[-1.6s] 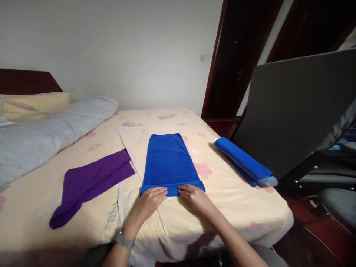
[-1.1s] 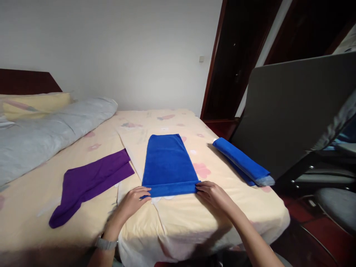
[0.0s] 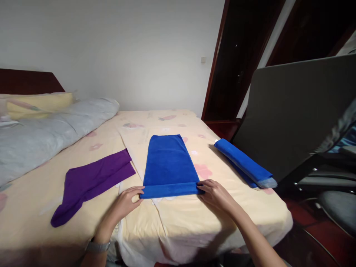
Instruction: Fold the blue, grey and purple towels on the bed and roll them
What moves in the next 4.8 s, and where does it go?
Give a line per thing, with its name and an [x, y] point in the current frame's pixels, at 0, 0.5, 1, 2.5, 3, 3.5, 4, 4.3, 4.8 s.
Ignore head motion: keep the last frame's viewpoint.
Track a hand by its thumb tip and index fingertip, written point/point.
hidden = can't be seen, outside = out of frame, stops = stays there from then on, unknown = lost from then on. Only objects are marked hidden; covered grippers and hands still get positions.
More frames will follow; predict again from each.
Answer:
left hand: [142, 197]/[145, 195] [143, 185]/[144, 183] [146, 178]/[143, 180] [144, 184]/[142, 188] [147, 191]/[148, 191] [153, 198]/[160, 192] [150, 200]/[155, 193] [167, 198]/[170, 190] [155, 197]/[158, 194]
right hand: [202, 193]/[196, 188] [200, 179]/[196, 178] [199, 176]/[198, 172] [202, 179]/[205, 181] [199, 184]/[197, 183] [192, 194]/[184, 185] [200, 193]/[193, 186] [179, 197]/[174, 187] [195, 192]/[190, 192]

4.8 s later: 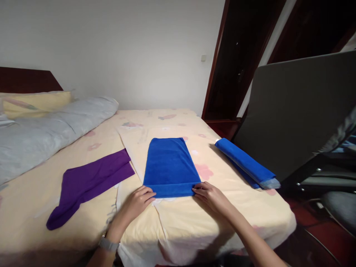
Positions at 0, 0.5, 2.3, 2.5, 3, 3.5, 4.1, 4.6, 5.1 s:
left hand: [154, 198]/[158, 195] [142, 195]/[149, 190] [145, 192]/[140, 195] [145, 197]/[141, 202] [169, 205]/[175, 192] [153, 205]/[159, 196] [148, 190]/[150, 182] [147, 178]/[146, 182] [149, 176]/[145, 182]
right hand: [196, 193]/[191, 193] [205, 191]/[196, 185] [206, 187]/[206, 182] [208, 191]/[206, 186] [177, 202]/[170, 190] [199, 199]/[190, 189] [199, 184]/[193, 178] [199, 173]/[198, 173] [199, 171]/[198, 172]

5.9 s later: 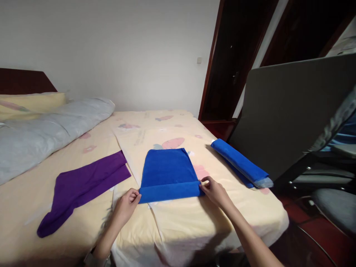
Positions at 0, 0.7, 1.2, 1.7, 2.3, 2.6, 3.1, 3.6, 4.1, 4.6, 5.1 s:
blue towel: [169, 176] [168, 174] [168, 176] [168, 174] [168, 167] [168, 166] [170, 177] [170, 184] [171, 183] [170, 185] [169, 175]
left hand: [141, 195]/[138, 198] [158, 201]/[165, 194] [149, 203]/[155, 198] [140, 196]/[146, 190] [144, 178]/[143, 180] [144, 173]/[145, 175] [141, 186]/[139, 185] [138, 192]/[137, 193] [162, 209]/[170, 197] [140, 209]/[151, 198] [143, 184]/[142, 177]
right hand: [203, 184]/[202, 182] [184, 196]/[177, 187] [195, 194]/[188, 186] [203, 191]/[194, 183] [195, 172]/[194, 172] [194, 171]/[194, 171] [202, 180]/[200, 175] [203, 187]/[199, 183] [186, 204]/[179, 191] [201, 205]/[191, 188] [198, 175]/[195, 171]

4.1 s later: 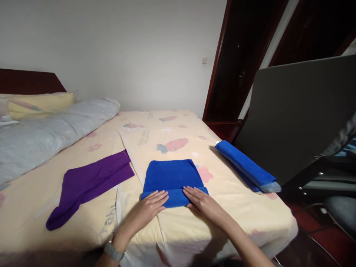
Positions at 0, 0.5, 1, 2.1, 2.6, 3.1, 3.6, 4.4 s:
blue towel: [174, 183] [173, 185] [172, 175] [172, 174] [173, 174] [174, 181] [176, 195] [176, 193]
left hand: [164, 208]/[172, 196] [143, 207]/[154, 197] [146, 183]/[145, 176] [148, 175]/[146, 179] [149, 174]/[147, 177] [148, 181]/[143, 180] [146, 197]/[146, 197] [149, 210]/[154, 203]
right hand: [189, 204]/[181, 191] [204, 206]/[194, 189] [201, 176]/[198, 172] [199, 172]/[198, 171] [199, 172]/[198, 170] [202, 177]/[202, 175] [208, 192]/[205, 189] [206, 207]/[197, 194]

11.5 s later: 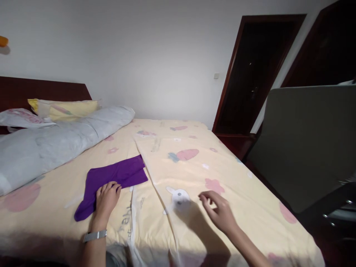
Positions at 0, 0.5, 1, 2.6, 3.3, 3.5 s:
purple towel: [110, 182] [133, 205] [158, 218] [189, 207] [183, 155] [186, 181]
left hand: [119, 187]/[120, 186] [161, 204]/[162, 208] [157, 198]/[159, 198] [159, 115]/[156, 118] [154, 170]/[155, 168] [152, 210]/[155, 211]
right hand: [204, 198]/[200, 200] [171, 194]/[169, 194] [184, 186]/[187, 194] [238, 134]/[244, 145] [236, 176]/[232, 177] [237, 210]/[232, 212]

